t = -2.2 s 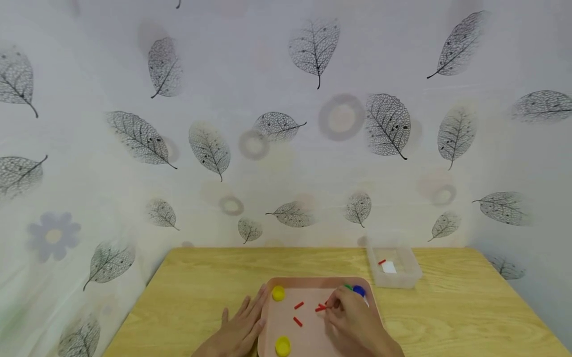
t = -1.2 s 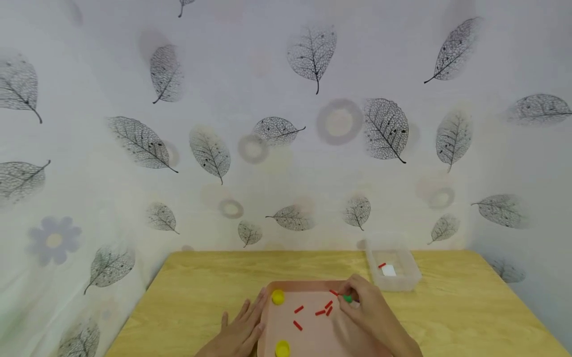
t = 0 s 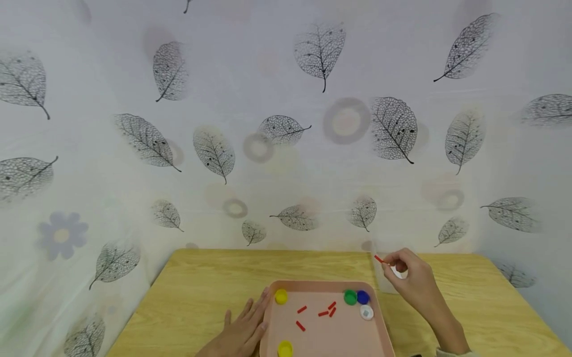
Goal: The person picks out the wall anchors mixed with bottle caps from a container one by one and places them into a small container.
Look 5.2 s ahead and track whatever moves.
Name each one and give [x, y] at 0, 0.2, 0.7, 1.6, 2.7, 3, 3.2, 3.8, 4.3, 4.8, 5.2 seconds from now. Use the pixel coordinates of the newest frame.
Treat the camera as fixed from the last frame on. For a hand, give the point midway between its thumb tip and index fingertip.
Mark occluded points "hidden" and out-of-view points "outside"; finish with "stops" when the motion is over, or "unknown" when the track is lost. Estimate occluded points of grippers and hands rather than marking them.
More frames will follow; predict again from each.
red wall anchor: [379, 259] [385, 256] [398, 258] [396, 263] hidden hidden hidden [403, 267] stops
right hand: [385, 266] [390, 264] [404, 265] [403, 268] [396, 266] [388, 267] [381, 270] [351, 286] [339, 304] [335, 311] [334, 314]

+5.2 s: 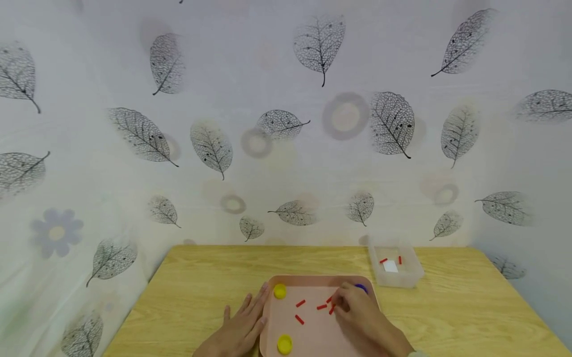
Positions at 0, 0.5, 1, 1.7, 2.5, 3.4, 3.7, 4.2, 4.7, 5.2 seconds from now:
red wall anchor: [333, 309] [331, 309] [327, 312] [337, 304] [353, 285] [381, 256] [390, 257] [398, 257] [386, 268] [386, 268]
right hand: [334, 307] [336, 315] [333, 317] [342, 308] [357, 290] [387, 263] [397, 264] [404, 264] stops

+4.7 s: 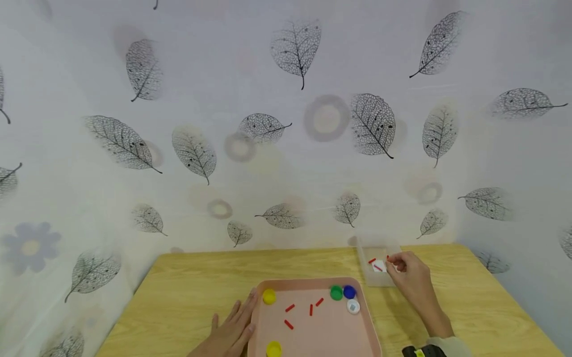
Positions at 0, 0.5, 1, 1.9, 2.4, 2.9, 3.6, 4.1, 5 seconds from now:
right hand: [388, 264] [388, 262] [382, 259] [351, 274] [335, 281] [317, 293] [300, 314] [293, 325] [288, 333]

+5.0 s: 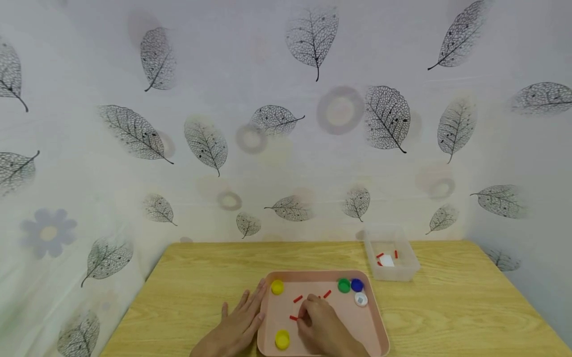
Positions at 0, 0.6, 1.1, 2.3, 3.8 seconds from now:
red wall anchor: [294, 318] [296, 313] [302, 307] [325, 283] [375, 253]
right hand: [297, 324] [300, 320] [308, 312] [331, 289] [380, 260]

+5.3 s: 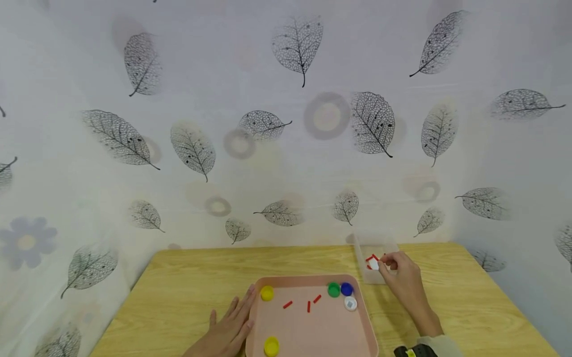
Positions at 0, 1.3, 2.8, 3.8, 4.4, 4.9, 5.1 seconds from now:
right hand: [381, 264] [377, 261] [330, 290] [321, 298] stops

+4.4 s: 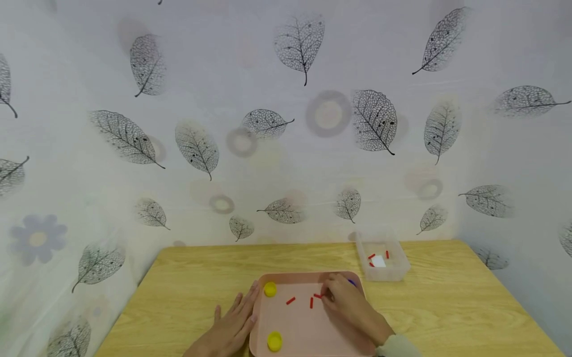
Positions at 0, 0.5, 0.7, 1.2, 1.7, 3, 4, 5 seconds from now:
red wall anchor: [317, 296] [318, 295] [319, 293] [327, 285] [334, 279] [369, 256] [374, 257] [375, 263]
right hand: [323, 298] [324, 297] [325, 295] [333, 290] [339, 285] [375, 262] [381, 261] [378, 258]

